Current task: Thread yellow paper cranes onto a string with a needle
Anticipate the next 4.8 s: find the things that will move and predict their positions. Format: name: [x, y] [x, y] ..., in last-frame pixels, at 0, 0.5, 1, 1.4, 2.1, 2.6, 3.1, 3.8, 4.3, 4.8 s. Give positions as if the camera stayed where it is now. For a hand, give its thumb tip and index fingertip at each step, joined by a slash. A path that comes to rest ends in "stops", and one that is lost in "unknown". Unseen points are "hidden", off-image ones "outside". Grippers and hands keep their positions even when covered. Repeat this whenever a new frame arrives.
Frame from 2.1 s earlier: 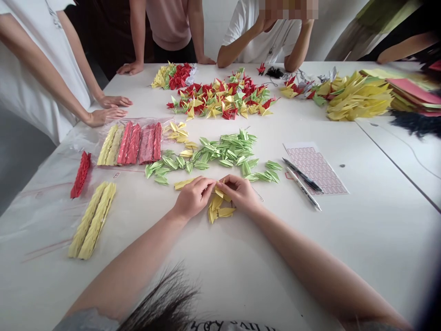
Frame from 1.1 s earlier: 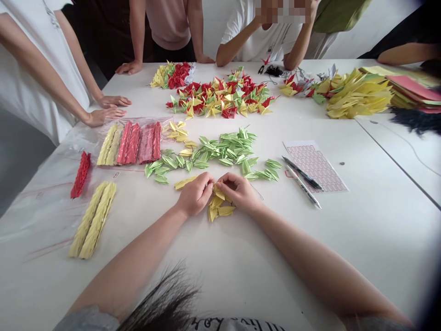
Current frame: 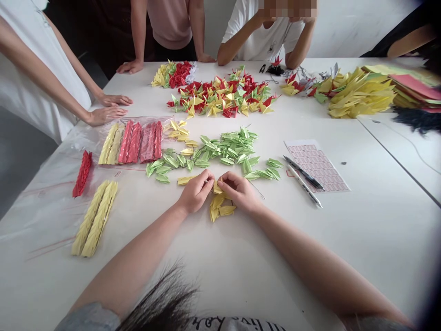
right hand: [217, 181]/[221, 187] [216, 182]/[220, 189] [219, 183]/[222, 186] [221, 179]/[223, 187] [227, 172]/[226, 180] [227, 179]/[224, 180] [222, 182]/[222, 185] [223, 182]/[221, 186] [222, 184]/[222, 187] [225, 176]/[222, 181]

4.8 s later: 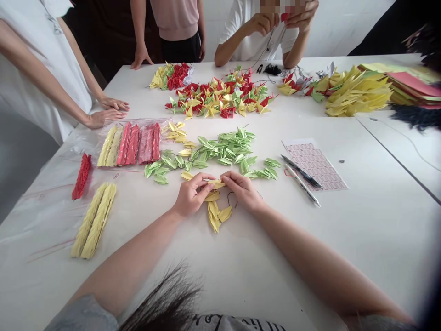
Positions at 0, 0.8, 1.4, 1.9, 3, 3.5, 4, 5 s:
string of yellow paper cranes: [218, 212] [217, 213] [217, 215] [220, 208] [229, 210] stops
yellow paper crane: [216, 185] [212, 185] [221, 182] [230, 175] [217, 181] [216, 183] [214, 183] [218, 177]
yellow paper crane: [187, 176] [187, 176] [198, 182] [202, 180] [206, 183] [207, 185] [207, 184] [208, 188]
left hand: [215, 184]/[215, 180] [216, 185]/[212, 192] [194, 188]/[207, 175] [199, 185]/[207, 173] [217, 184]/[211, 188] [213, 180]/[212, 185] stops
right hand: [223, 176]/[220, 182] [218, 183]/[218, 187] [226, 178]/[226, 182] [233, 172]/[234, 176] [223, 176]/[223, 183] [217, 179]/[220, 183] [218, 179]/[216, 182] [215, 181]/[221, 185]

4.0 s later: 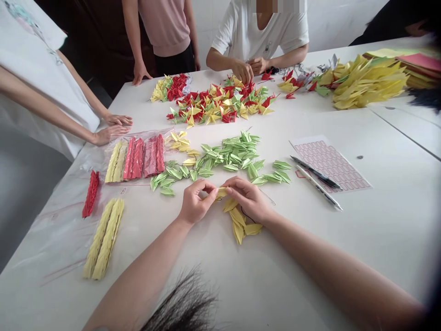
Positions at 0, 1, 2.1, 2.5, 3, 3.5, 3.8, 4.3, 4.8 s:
yellow paper crane: [222, 192] [225, 186] [229, 184] [232, 180] [232, 185] [231, 193] [229, 192] [230, 191] [233, 187]
thin metal needle: hidden hidden hidden [224, 185] [223, 192] [223, 198] [221, 198] hidden hidden
left hand: [218, 189]/[216, 195] [221, 188]/[217, 193] [224, 190]/[222, 193] [227, 194]/[220, 190] [224, 193]/[220, 193] [225, 197]/[218, 200] [222, 199]/[219, 199] [224, 200]/[223, 196] [223, 203]/[221, 203]
right hand: [225, 188]/[223, 191] [222, 191]/[229, 193] [228, 185]/[230, 185] [235, 178]/[237, 182] [234, 182]/[238, 185] [230, 191]/[231, 195] [229, 192]/[229, 194] [231, 190]/[230, 192] [231, 184]/[237, 190]

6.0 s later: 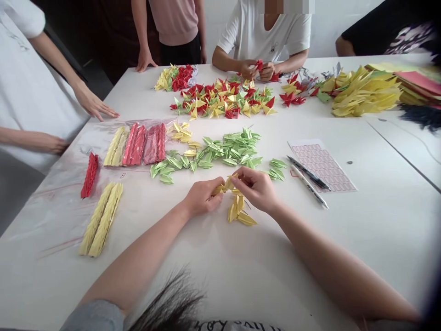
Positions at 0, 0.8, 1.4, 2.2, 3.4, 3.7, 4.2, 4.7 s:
left hand: [222, 195]/[219, 194] [223, 197]/[222, 195] [222, 196]/[218, 196] [222, 187]/[218, 196] [219, 185]/[220, 189] [217, 186]/[221, 186] [219, 191]/[222, 183] [218, 189]/[218, 186]

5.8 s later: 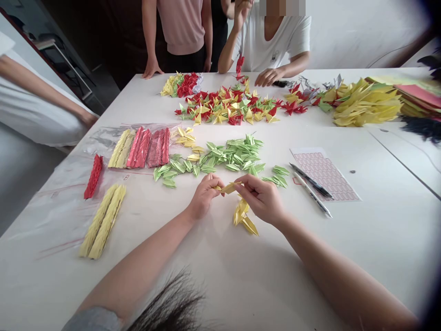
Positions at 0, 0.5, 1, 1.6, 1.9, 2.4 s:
yellow paper crane: [231, 188] [230, 186] [228, 186] [234, 185] [236, 183] [237, 181]
yellow paper crane: [220, 189] [222, 188] [226, 179] [225, 183] [226, 186] [231, 185]
left hand: [219, 190]/[221, 196] [221, 188]/[227, 190] [217, 189]/[226, 182] [226, 181]/[222, 184] [228, 180]/[217, 180] [228, 185]/[229, 181]
right hand: [235, 185]/[234, 189] [233, 184]/[234, 189] [233, 184]/[233, 189] [238, 177]/[236, 185] [241, 175]/[240, 184] [242, 174]/[241, 183]

